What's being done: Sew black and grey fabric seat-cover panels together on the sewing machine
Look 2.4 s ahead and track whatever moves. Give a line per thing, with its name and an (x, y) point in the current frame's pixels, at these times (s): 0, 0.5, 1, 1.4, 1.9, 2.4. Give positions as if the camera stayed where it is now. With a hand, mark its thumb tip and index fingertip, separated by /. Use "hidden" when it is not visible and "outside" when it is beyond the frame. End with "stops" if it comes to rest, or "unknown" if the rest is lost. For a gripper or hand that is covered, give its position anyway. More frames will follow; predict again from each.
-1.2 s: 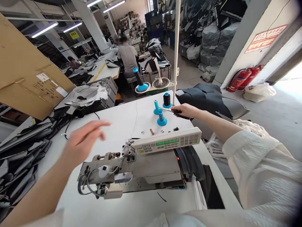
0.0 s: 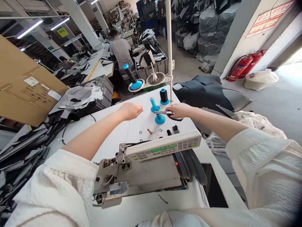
black-handled scissors: (168, 114) (163, 123) (205, 146) (203, 149) stops
full black thread spool on blue cone: (164, 96) (164, 96) (164, 96) (164, 96) (165, 96) (178, 91)
thin black thread strand: (129, 125) (142, 116) (152, 117) (145, 122) (139, 121) (149, 113)
left hand: (142, 111)/(137, 115) (140, 116)/(134, 120) (149, 118)/(143, 122) (143, 122)/(136, 126) (137, 122)/(132, 127) (146, 115)/(147, 114)
right hand: (171, 116)/(166, 113) (165, 124)/(161, 123) (206, 148)/(203, 146) (183, 115)/(179, 115) (161, 95)/(163, 89) (176, 92)/(171, 77)

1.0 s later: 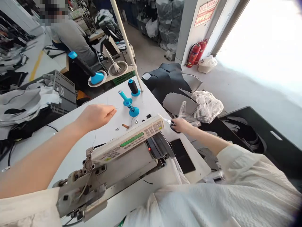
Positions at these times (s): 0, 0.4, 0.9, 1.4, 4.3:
full black thread spool on blue cone: (134, 88) (134, 88) (133, 86) (137, 77) (108, 58)
thin black thread strand: (117, 110) (110, 116) (101, 117) (113, 106) hidden
left hand: (114, 111)/(109, 117) (107, 117)/(101, 123) (98, 118)/(95, 125) (109, 109)/(113, 107) (10, 154)/outside
right hand: (174, 126)/(172, 124) (151, 102)/(149, 102) (130, 85)/(130, 79) (134, 78)/(126, 63) outside

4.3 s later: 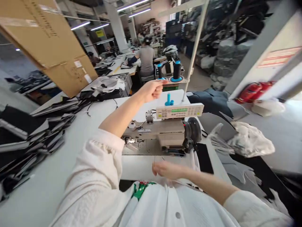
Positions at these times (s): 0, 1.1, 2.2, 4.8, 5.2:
black-handled scissors: (202, 134) (202, 134) hidden (226, 139) (179, 136)
thin black thread strand: hidden (186, 102) (182, 97) (166, 103) (176, 103)
left hand: (165, 83)/(167, 83) (189, 86)/(196, 86) (180, 89)/(182, 89) (165, 92)/(168, 95) (176, 92)/(179, 96)
right hand: (155, 168)/(160, 167) (210, 191)/(208, 191) (186, 104)/(181, 109) (221, 134)/(219, 130) (184, 133)/(173, 135)

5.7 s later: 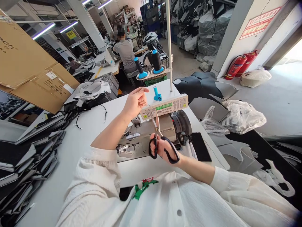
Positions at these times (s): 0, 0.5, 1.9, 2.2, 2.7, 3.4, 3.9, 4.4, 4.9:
black-handled scissors: (160, 139) (157, 124) (163, 159) stops
thin black thread strand: (147, 100) (146, 99) hidden (153, 81) (158, 66) (158, 63) (160, 64) (161, 65) (163, 67)
left hand: (145, 89)/(148, 92) (145, 89)/(147, 93) (156, 87)/(157, 91) (153, 79)/(157, 83) (154, 59)/(155, 65) (154, 72)/(160, 64) (158, 58)/(159, 64) (161, 68)/(165, 69) (165, 65)/(165, 64)
right hand: (159, 138)/(152, 138) (155, 120)/(150, 122) (152, 69)/(151, 81) (153, 75)/(156, 84) (160, 66)/(161, 71) (159, 57)/(162, 60) (160, 56)/(164, 60) (162, 61)/(162, 63) (161, 67)/(165, 70)

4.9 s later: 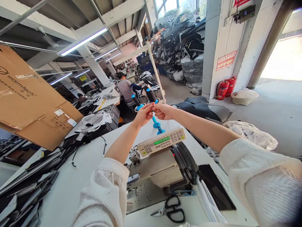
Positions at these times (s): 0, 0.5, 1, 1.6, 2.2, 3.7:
thin black thread strand: (153, 107) (151, 107) (149, 118) (150, 123) (156, 137) hidden
left hand: (154, 105)/(154, 104) (144, 106)/(144, 106) (152, 127)/(150, 128) (152, 133)/(154, 133) (161, 146)/(161, 148) (211, 197)/(216, 204)
right hand: (151, 106)/(155, 108) (152, 104)/(156, 106) (153, 107)/(149, 106) (157, 107)/(155, 109) (177, 140)/(176, 142) (205, 173)/(200, 173)

